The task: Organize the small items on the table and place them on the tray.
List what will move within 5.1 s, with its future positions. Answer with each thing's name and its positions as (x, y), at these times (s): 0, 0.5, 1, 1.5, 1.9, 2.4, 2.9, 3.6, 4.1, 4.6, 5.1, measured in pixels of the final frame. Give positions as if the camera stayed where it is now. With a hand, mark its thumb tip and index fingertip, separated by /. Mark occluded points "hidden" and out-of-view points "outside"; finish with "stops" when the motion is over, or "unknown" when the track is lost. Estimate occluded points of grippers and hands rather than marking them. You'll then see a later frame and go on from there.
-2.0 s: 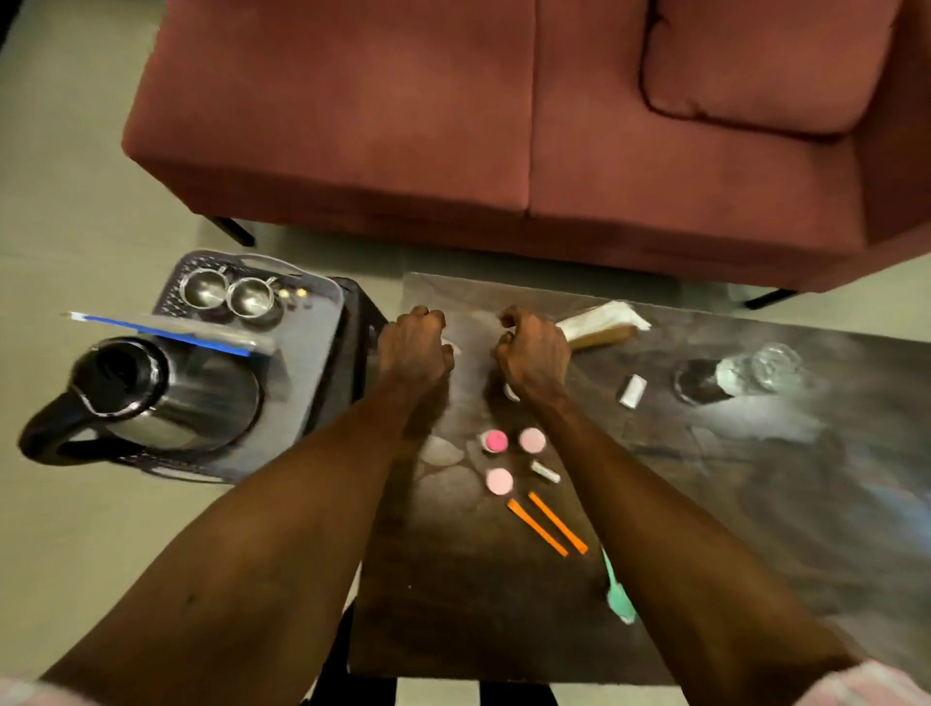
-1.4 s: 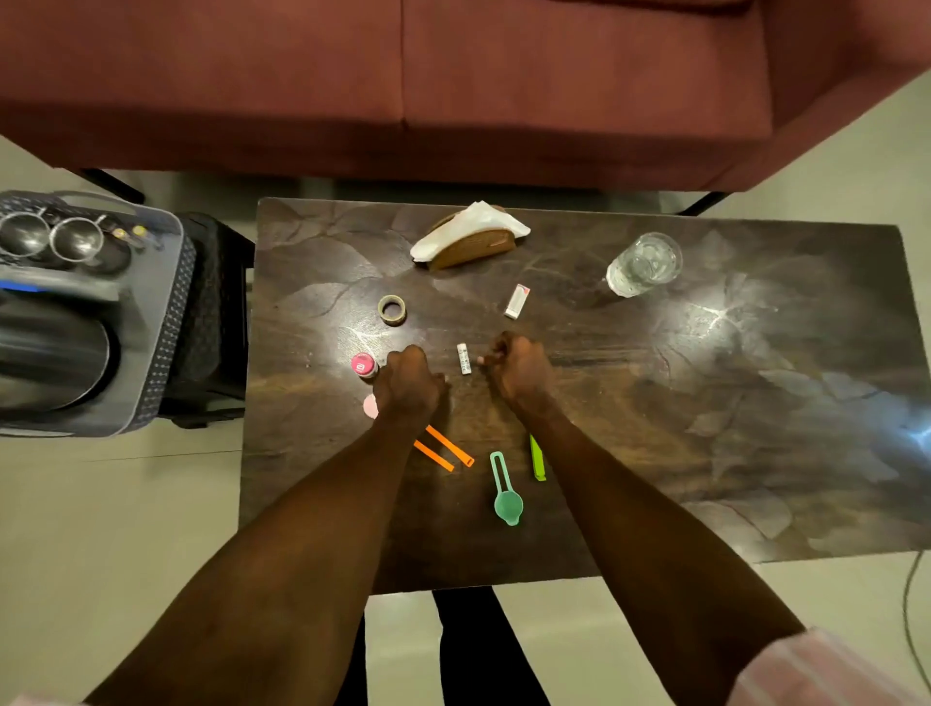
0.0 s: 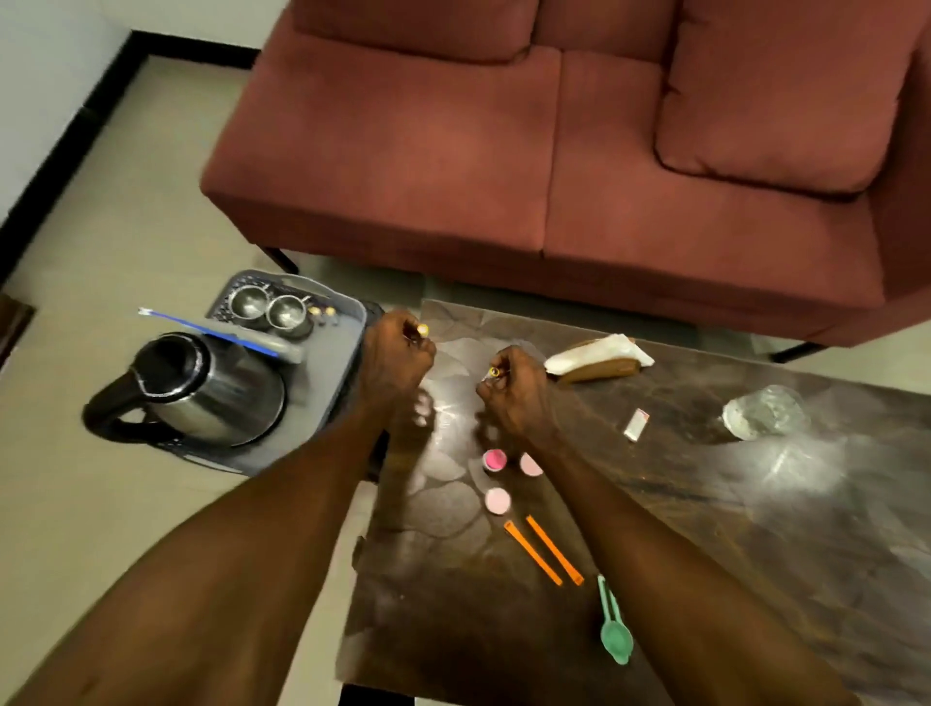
small corked glass vial: (422, 332) (297, 294) (311, 316) (319, 322) stops
small corked glass vial: (490, 374) (342, 313) (329, 321) (328, 327) stops
orange bag clip: (554, 550) (554, 550) (554, 550) (554, 550) (554, 550) (554, 550) (554, 550) (554, 550) (554, 550) (543, 536) (557, 521)
left hand: (426, 347)/(421, 337) (288, 298)/(282, 292) (303, 305)/(301, 300) (313, 311)/(308, 306) (309, 320)/(304, 307) (313, 320)/(308, 308) (309, 311)/(308, 303) (470, 387)/(465, 373) (554, 529)/(534, 534) (535, 544)/(520, 561) (551, 540)/(529, 547)
right hand: (486, 387)/(494, 371) (333, 316)/(335, 309) (327, 321)/(333, 305) (324, 326)/(334, 311) (319, 329)/(331, 308) (319, 331)/(332, 309) (334, 329)/(337, 309) (511, 376)/(512, 361) (593, 527)/(600, 520) (561, 551)/(559, 542) (558, 538)/(563, 535)

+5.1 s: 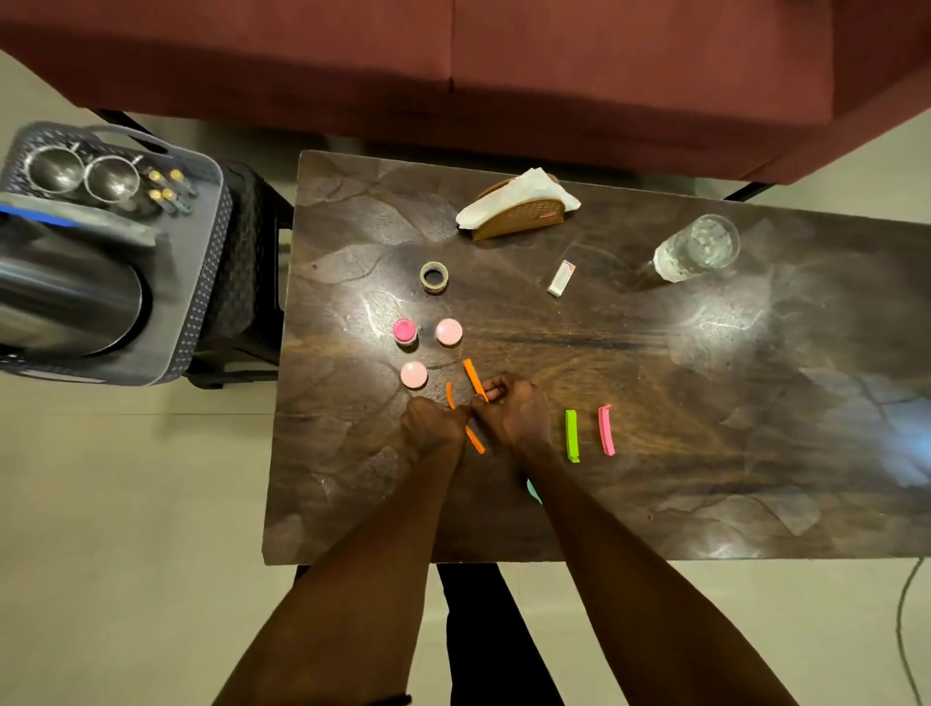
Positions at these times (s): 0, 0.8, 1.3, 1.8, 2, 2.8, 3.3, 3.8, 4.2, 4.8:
orange bag clip: (464, 421) (253, 243) (178, 216) (198, 268) (199, 267) (195, 234) (195, 213) stops
orange bag clip: (479, 386) (328, 237) (222, 190) (230, 216) (229, 217) (217, 233) (217, 227) stops
left hand: (470, 405)/(450, 415) (229, 221)/(227, 229) (143, 191)/(123, 181) (158, 198)/(156, 174) (156, 192)/(157, 175) (137, 165)/(130, 154) (207, 198)/(208, 200) (386, 328)/(387, 328) (521, 402)/(511, 397) (598, 439)/(567, 435)
right hand: (476, 401)/(481, 398) (303, 227)/(309, 194) (175, 168)/(193, 151) (197, 186)/(213, 185) (194, 179)/(215, 177) (192, 173)/(209, 171) (247, 188)/(247, 182) (499, 308)/(504, 304) (615, 413)/(622, 429) (609, 439)/(615, 435)

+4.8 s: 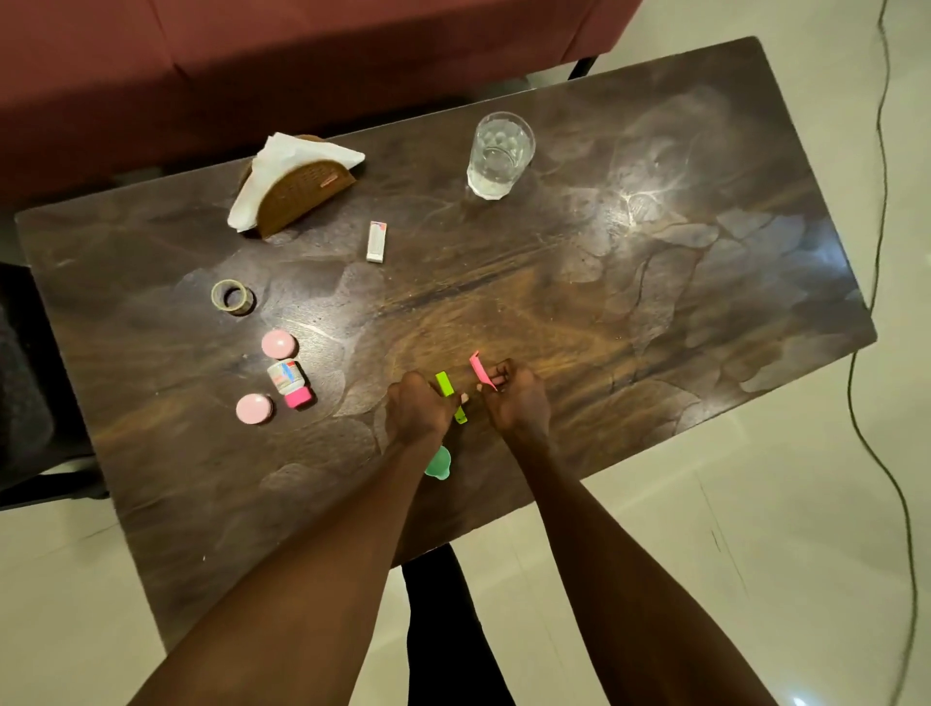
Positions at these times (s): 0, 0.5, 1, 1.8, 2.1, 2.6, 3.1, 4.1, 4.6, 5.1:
lime green bag clip: (451, 396) (444, 380) (297, 310) outside outside outside outside outside stops
pink bag clip: (483, 373) (481, 358) (365, 304) outside outside outside stops
mint green plastic scoop: (438, 461) (438, 461) (438, 461) (438, 461) (438, 461) (438, 461) (438, 461) (438, 461) (438, 461) (419, 439)
left hand: (468, 392)/(440, 400) (453, 390)/(433, 381) (303, 322)/(288, 340) outside outside outside outside (128, 330)/(113, 320) (297, 395)/(286, 389) (344, 430)/(328, 429)
right hand: (483, 385)/(491, 379) (480, 373)/(486, 369) (356, 319)/(357, 307) outside outside outside outside (168, 294)/(180, 271) (401, 368)/(418, 358) (403, 442)/(425, 420)

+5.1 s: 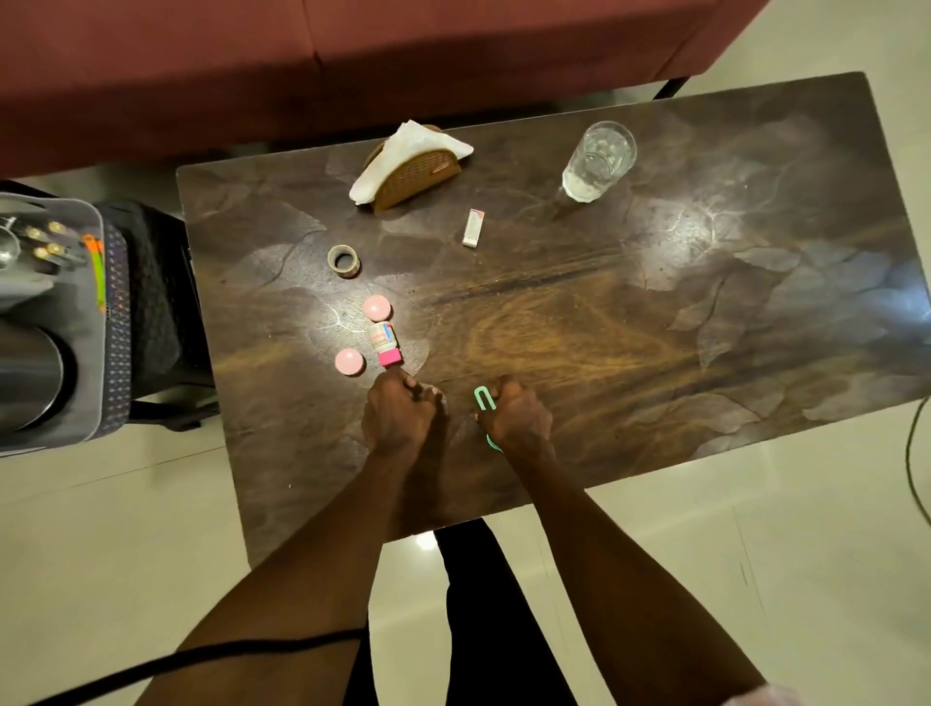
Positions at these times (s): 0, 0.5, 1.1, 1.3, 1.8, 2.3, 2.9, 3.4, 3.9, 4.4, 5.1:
mint green plastic scoop: (487, 413) (398, 330) (78, 239) (22, 228) (67, 232) (82, 252) (99, 257) stops
small bottle with hot pink cap: (386, 344) (386, 344) (386, 344) (386, 344) (386, 344) (386, 344) (386, 344) (386, 344) (382, 338) (379, 337) (334, 304)
left hand: (430, 391)/(416, 388) (360, 328)/(354, 334) (34, 275)/(50, 276) (30, 264)/(42, 265) (60, 288)/(71, 278) (60, 303)/(70, 296) (184, 277)/(175, 266) (345, 315)/(336, 296) (361, 366)/(327, 350) (364, 368)/(339, 351) (354, 362)/(336, 348)
right hand: (477, 412)/(498, 396) (384, 307)/(399, 304) (63, 214)/(67, 214) (23, 222)/(20, 220) (61, 247)/(50, 237) (36, 277)/(69, 256) (198, 250)/(204, 224) (404, 287)/(412, 258) (365, 349)/(395, 331) (360, 348)/(381, 328) (307, 312)/(329, 298)

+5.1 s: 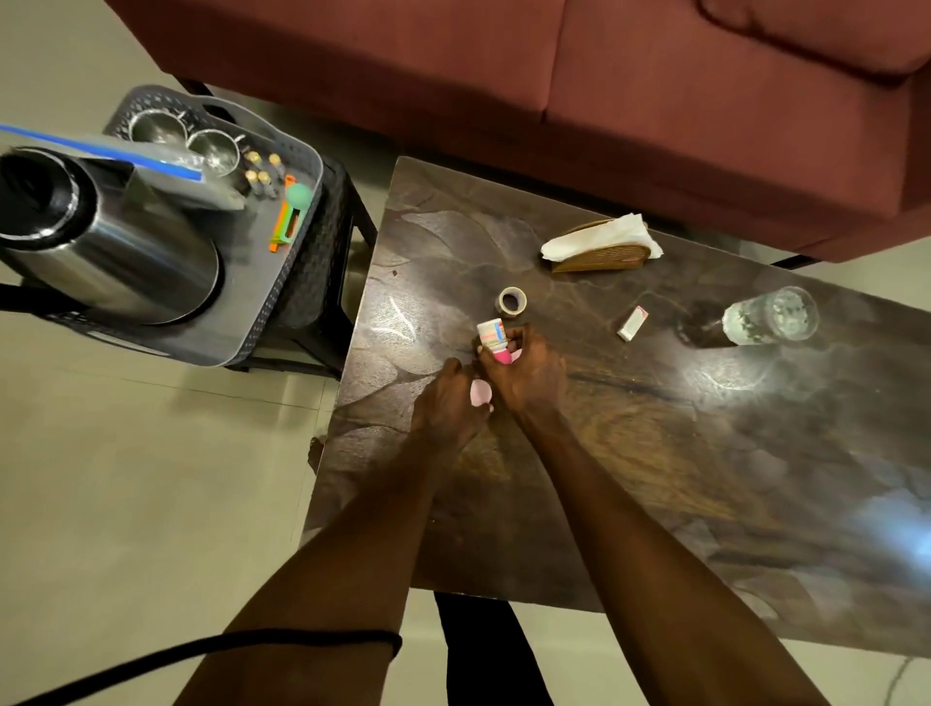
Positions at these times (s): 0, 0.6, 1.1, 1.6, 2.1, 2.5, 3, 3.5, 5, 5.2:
small bottle with hot pink cap: (496, 341) (338, 271) (221, 288) (227, 301) stops
small round pale pink jar: (479, 393) (250, 306) (204, 333) (225, 338) stops
small round pale pink jar: (523, 357) (523, 357) (523, 357) (523, 357) (523, 357) (523, 357) (523, 357) (527, 360) (244, 261) (260, 263)
small white box: (633, 323) (633, 323) (633, 323) (633, 323) (633, 323) (633, 323) (633, 323) (635, 318) (262, 224) (273, 223)
left hand: (493, 403)/(477, 381) (272, 314)/(235, 303) (209, 329)/(175, 332) (203, 352)/(190, 345) (208, 330)/(188, 324) (336, 344)/(321, 317) (549, 388)/(511, 352) (547, 373)/(521, 352) (249, 271)/(221, 277) (260, 271)/(237, 268)
right hand: (482, 342)/(502, 337) (338, 290)/(349, 270) (212, 299)/(214, 259) (222, 305)/(216, 270) (243, 300)/(234, 268) (408, 323)/(408, 287) (611, 390)/(631, 365) (622, 318)/(653, 319) (238, 235)/(252, 213) (251, 230)/(269, 213)

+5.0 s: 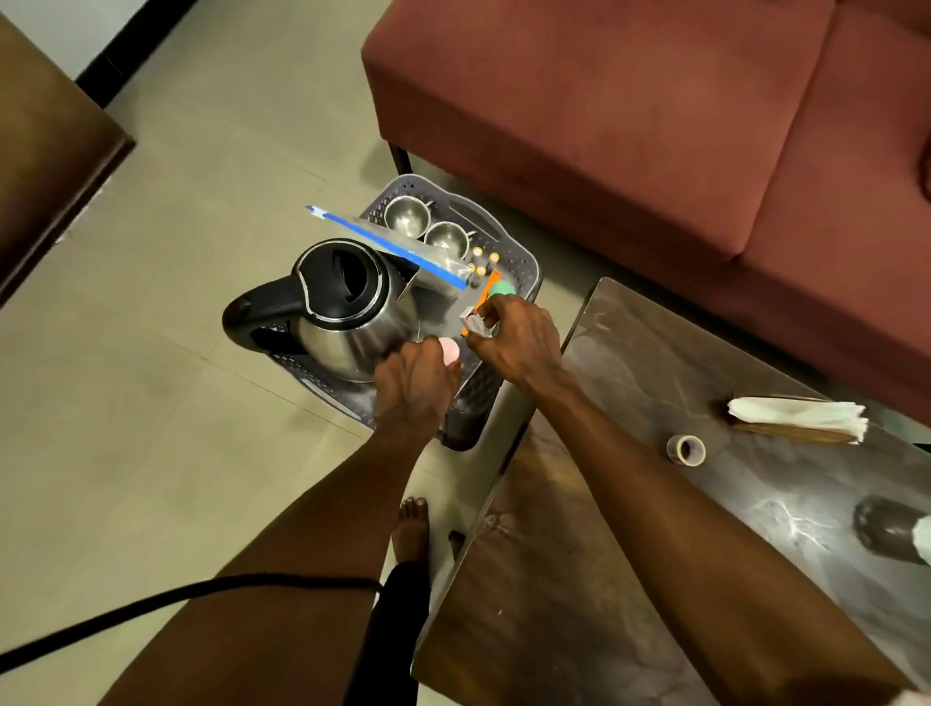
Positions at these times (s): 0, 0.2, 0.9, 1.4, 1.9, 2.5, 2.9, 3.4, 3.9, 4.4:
small white box: (476, 322) (482, 321) (471, 313) (445, 328) stops
small roll of tape: (687, 450) (687, 450) (687, 450) (687, 450) (687, 450) (687, 450) (687, 450) (671, 444) (532, 393) (398, 404)
left hand: (457, 366)/(431, 365) (460, 363)/(441, 355) (449, 365)/(442, 358) (442, 376)/(444, 371) (458, 368)/(448, 357) (656, 456)/(650, 419) (679, 482)/(678, 442) (675, 459)/(675, 453) (529, 400)/(526, 390) (374, 413)/(380, 404)
right hand: (464, 335)/(478, 316) (473, 331)/(489, 316) (456, 314)/(477, 295) (436, 313)/(463, 296) (491, 324)/(492, 312) (699, 464)/(725, 434) (698, 488)/(719, 443) (684, 462)/(687, 438) (525, 408)/(546, 396) (392, 427)/(407, 396)

